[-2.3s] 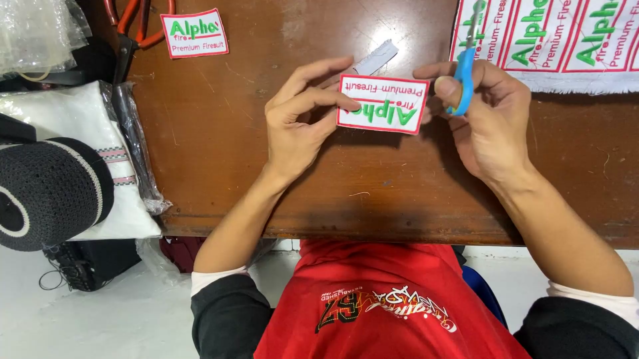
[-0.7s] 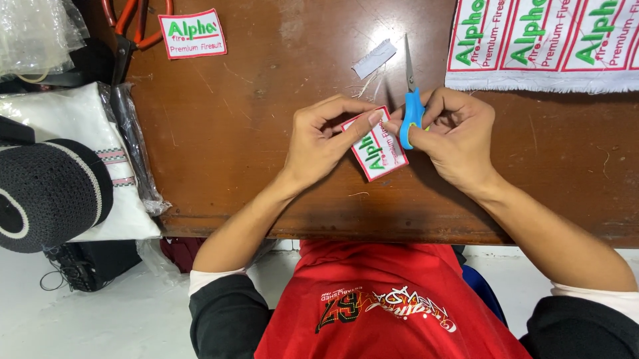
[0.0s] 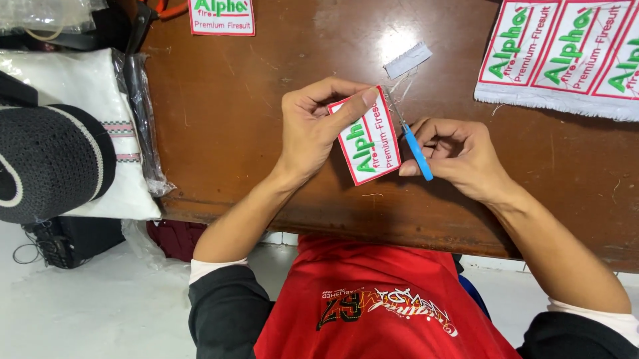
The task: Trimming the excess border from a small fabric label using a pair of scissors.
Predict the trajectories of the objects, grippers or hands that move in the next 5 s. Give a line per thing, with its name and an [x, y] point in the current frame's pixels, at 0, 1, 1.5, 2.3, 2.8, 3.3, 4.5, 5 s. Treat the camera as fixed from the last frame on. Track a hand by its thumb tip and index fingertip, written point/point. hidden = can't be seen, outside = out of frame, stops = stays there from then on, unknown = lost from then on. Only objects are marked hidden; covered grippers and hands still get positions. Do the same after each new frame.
white Alpha label with red border: [366, 136] [399, 152] [400, 152] [397, 147] [404, 132] [402, 117] [396, 127] [391, 128]
small blue-handled scissors: [407, 133] [453, 102] [452, 102] [446, 105] [451, 110] [444, 115] [446, 109] [447, 108]
left hand: [374, 97]/[372, 89] [411, 126]/[412, 114] [415, 128]/[419, 119] [410, 125]/[416, 113] [416, 123]/[417, 112] [417, 133]/[417, 118] [414, 126]/[412, 120] [412, 124]/[408, 119]
right hand: [402, 170]/[416, 156] [420, 126]/[458, 122] [420, 125]/[455, 122] [419, 130]/[453, 125] [421, 136]/[460, 132] [420, 137]/[463, 139] [418, 133]/[463, 136] [418, 138]/[460, 133]

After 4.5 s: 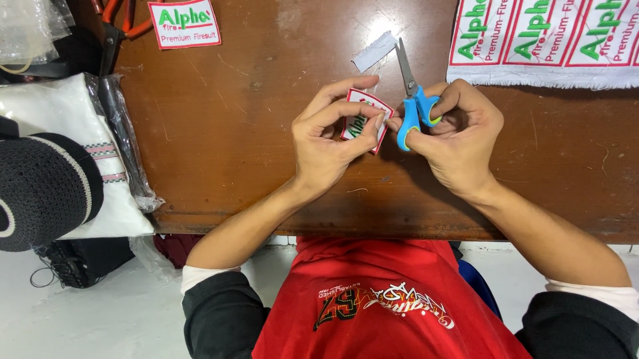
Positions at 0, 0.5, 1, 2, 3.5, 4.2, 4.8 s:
white Alpha label with red border: [365, 121] [358, 122] [354, 123] [342, 122] [338, 125] stops
small blue-handled scissors: [414, 98] [415, 96] [419, 115] [420, 110] [420, 113] [421, 115] [415, 116]
left hand: [383, 118]/[379, 112] [379, 116]/[374, 112] [373, 113]/[368, 109] [358, 102]/[346, 79] [357, 99]/[345, 90] [355, 96]/[353, 84] [358, 96]/[356, 85]
right hand: [390, 125]/[434, 123] [390, 130]/[431, 120] [409, 155]/[444, 134] [438, 136]/[461, 114] [438, 132]/[468, 120] [437, 137]/[469, 122] [433, 138]/[463, 125]

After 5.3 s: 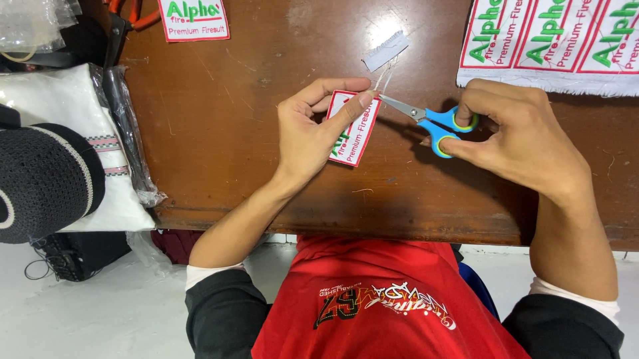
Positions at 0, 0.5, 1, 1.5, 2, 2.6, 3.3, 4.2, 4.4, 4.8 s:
small blue-handled scissors: [423, 117] [425, 120] [423, 118] [422, 118] [425, 118] [426, 121] [424, 122] [426, 125] [424, 125] [439, 114]
right hand: [441, 138]/[473, 129] [445, 143]/[473, 130] [442, 141]/[469, 129] [440, 138]/[470, 129] [443, 138]/[475, 129] [445, 143]/[477, 133] [444, 142]/[472, 131] [450, 150]/[476, 135] [449, 152]/[472, 136] [443, 143]/[468, 133]

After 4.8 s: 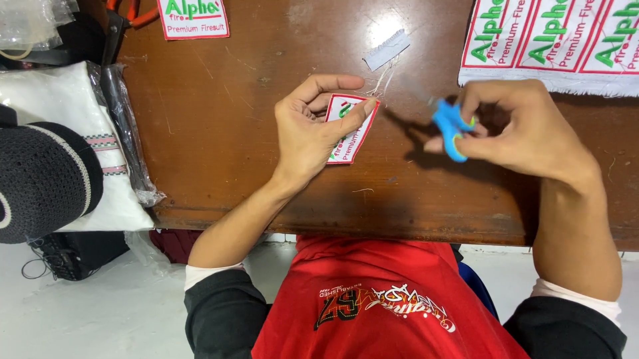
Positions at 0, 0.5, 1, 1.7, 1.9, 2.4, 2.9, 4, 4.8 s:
white Alpha label with red border: [350, 129] [367, 136] [369, 136] [367, 138] [368, 139] [340, 121] [328, 114] [335, 121] [335, 121]
small blue-handled scissors: [441, 114] [425, 86] [426, 85] [425, 87] [423, 88] [418, 102] [380, 132] [371, 125] [381, 122]
left hand: [373, 106]/[360, 87] [392, 118]/[378, 99] [391, 117]/[379, 102] [392, 118]/[369, 107] [392, 123]/[368, 110] [360, 95]/[333, 85] [344, 80]/[312, 81] [344, 86]/[310, 88] [344, 86]/[310, 88]
right hand: [445, 143]/[470, 133] [406, 121]/[451, 114] [417, 121]/[452, 114] [409, 116]/[447, 115] [410, 120]/[446, 115] [406, 142]/[428, 143] [375, 168]/[406, 164] [362, 160]/[387, 158] [371, 156]/[394, 156]

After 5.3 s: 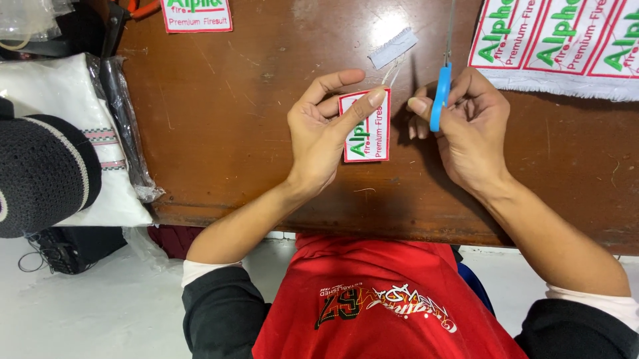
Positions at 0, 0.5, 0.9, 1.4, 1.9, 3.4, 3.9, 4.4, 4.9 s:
white Alpha label with red border: [364, 126] [377, 136] [379, 139] [378, 138] [378, 140] [378, 142] [377, 133] [383, 113] [399, 115]
small blue-handled scissors: [445, 73] [438, 76] [439, 75] [447, 70] [438, 73] [448, 67] [419, 94] [445, 80] [437, 88]
left hand: [378, 98]/[362, 77] [393, 110]/[383, 89] [396, 113]/[384, 92] [392, 109]/[381, 92] [396, 111]/[385, 94] [395, 112]/[383, 93] [395, 110]/[386, 89] [384, 100]/[368, 63] [386, 98]/[384, 73]
right hand: [413, 104]/[449, 111] [410, 106]/[449, 112] [412, 107]/[450, 114] [417, 102]/[450, 112] [411, 108]/[449, 114] [420, 101]/[452, 110] [397, 127]/[437, 130] [416, 114]/[451, 122] [416, 116]/[453, 126]

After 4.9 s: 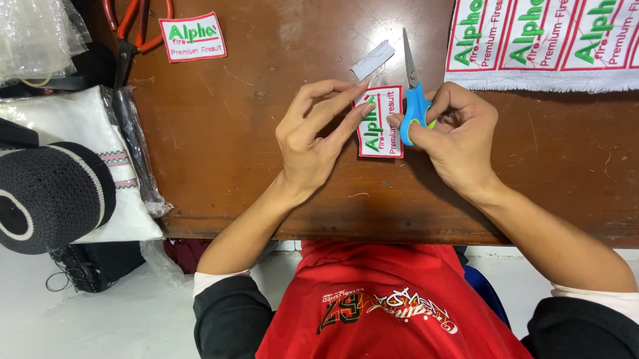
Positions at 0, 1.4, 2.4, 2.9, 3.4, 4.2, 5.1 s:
white Alpha label with red border: [379, 122] [360, 111] [368, 106] [368, 106] [369, 98] [407, 80] [396, 107]
small blue-handled scissors: [414, 94] [382, 135] [378, 130] [377, 130] [430, 109] [454, 69] [436, 85]
left hand: [364, 106]/[358, 84] [333, 87]/[337, 85] [335, 90]/[339, 85] [336, 91]/[339, 86] [334, 90]/[334, 81] [363, 104]/[358, 82] [369, 117]/[348, 82]
right hand: [398, 121]/[432, 129] [387, 162]/[397, 178] [387, 151]/[393, 171] [381, 156]/[387, 174] [399, 137]/[430, 147] [421, 89]/[463, 111] [404, 110]/[450, 122]

